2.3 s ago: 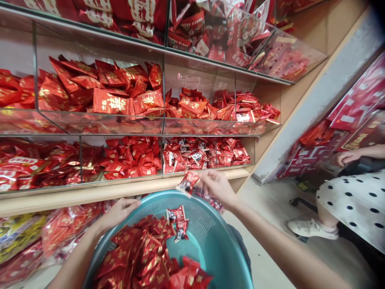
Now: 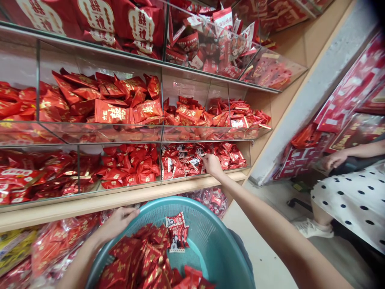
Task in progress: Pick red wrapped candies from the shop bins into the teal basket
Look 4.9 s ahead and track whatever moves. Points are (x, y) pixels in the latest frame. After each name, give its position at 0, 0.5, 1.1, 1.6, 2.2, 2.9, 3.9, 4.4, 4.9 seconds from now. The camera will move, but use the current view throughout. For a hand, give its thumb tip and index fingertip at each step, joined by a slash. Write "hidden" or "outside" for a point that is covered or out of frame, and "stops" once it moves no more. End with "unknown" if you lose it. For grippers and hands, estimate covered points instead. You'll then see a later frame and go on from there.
small red and white wrapped candy: (202, 157) (202, 160) (175, 213) (164, 215) (163, 219) stops
small red and white wrapped candy: hidden hidden hidden hidden (168, 166) (170, 166) (176, 209) (179, 208) (176, 236)
right hand: (205, 160)/(202, 164) (209, 160)/(210, 167) (185, 207)/(186, 215) (173, 207)/(172, 212) (174, 198)/(175, 201) (170, 171)/(173, 171) (187, 211)/(188, 218) (190, 210)/(190, 212) (186, 250)/(184, 250)

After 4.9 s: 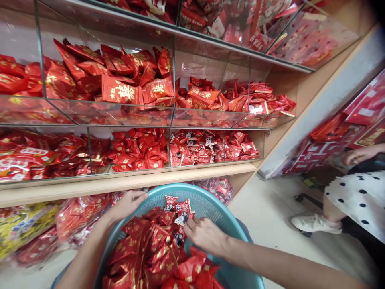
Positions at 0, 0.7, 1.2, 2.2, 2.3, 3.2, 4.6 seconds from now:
small red and white wrapped candy: (182, 219) (180, 235) stops
small red and white wrapped candy: hidden hidden hidden (191, 142) (191, 142) (181, 140) (181, 199)
right hand: (192, 232)/(190, 232) (189, 238)/(189, 233) (185, 230)/(187, 224) (189, 136)/(189, 140) (187, 138)/(188, 140) (188, 142)/(190, 145) (188, 191)/(190, 196)

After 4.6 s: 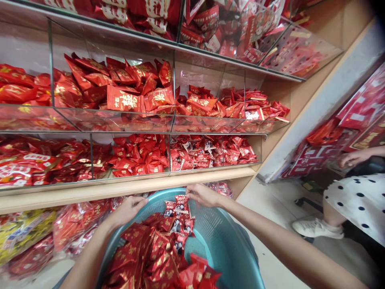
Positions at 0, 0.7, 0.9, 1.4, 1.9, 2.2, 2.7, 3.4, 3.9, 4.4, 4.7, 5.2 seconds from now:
small red and white wrapped candy: hidden hidden hidden hidden hidden hidden (191, 148) (186, 206) (173, 207) (172, 208) (171, 209) (171, 212)
right hand: (188, 196)/(190, 201) (184, 198)/(184, 201) (183, 200)/(183, 201) (191, 155)/(189, 158) (192, 132)/(189, 128) (191, 134)/(190, 131) (203, 144)/(199, 144) (196, 201)/(190, 200) (176, 197)/(172, 198) (180, 194)/(175, 194) (172, 198)/(169, 198) (171, 201)/(171, 203)

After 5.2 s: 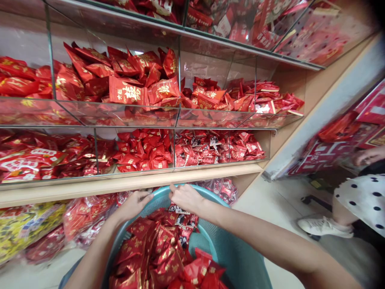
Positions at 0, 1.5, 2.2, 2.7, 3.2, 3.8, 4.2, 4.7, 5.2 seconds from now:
small red and white wrapped candy: hidden hidden hidden (202, 147) (203, 194) (202, 223) (196, 223) stops
right hand: (175, 197)/(175, 199) (214, 154)/(209, 151) (200, 142)/(204, 149) (202, 141)/(207, 144) (212, 199)/(218, 205) (206, 225)/(215, 231) (199, 232)/(203, 234) (199, 237)/(202, 236) (198, 234)/(194, 221)

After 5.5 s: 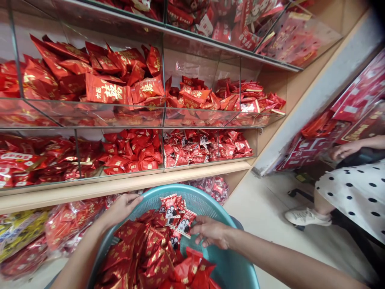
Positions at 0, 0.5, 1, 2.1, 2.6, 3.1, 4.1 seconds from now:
small red and white wrapped candy: hidden hidden (193, 150) (184, 198) (188, 219) (187, 222) (185, 220)
right hand: (191, 232)/(189, 224) (196, 175)/(199, 180) (188, 149)/(191, 150) (195, 189)/(196, 195) (190, 201)/(192, 207) (187, 207)/(190, 213) (187, 216)/(187, 205)

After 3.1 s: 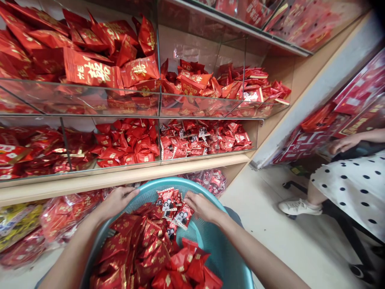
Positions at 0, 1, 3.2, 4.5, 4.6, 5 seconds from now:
small red and white wrapped candy: hidden hidden hidden (188, 157) (187, 171) (187, 199)
right hand: (185, 200)/(187, 205) (185, 208)/(185, 198) (203, 131)/(203, 133) (199, 156)/(198, 159) (200, 164)/(199, 167) (195, 188)/(199, 190)

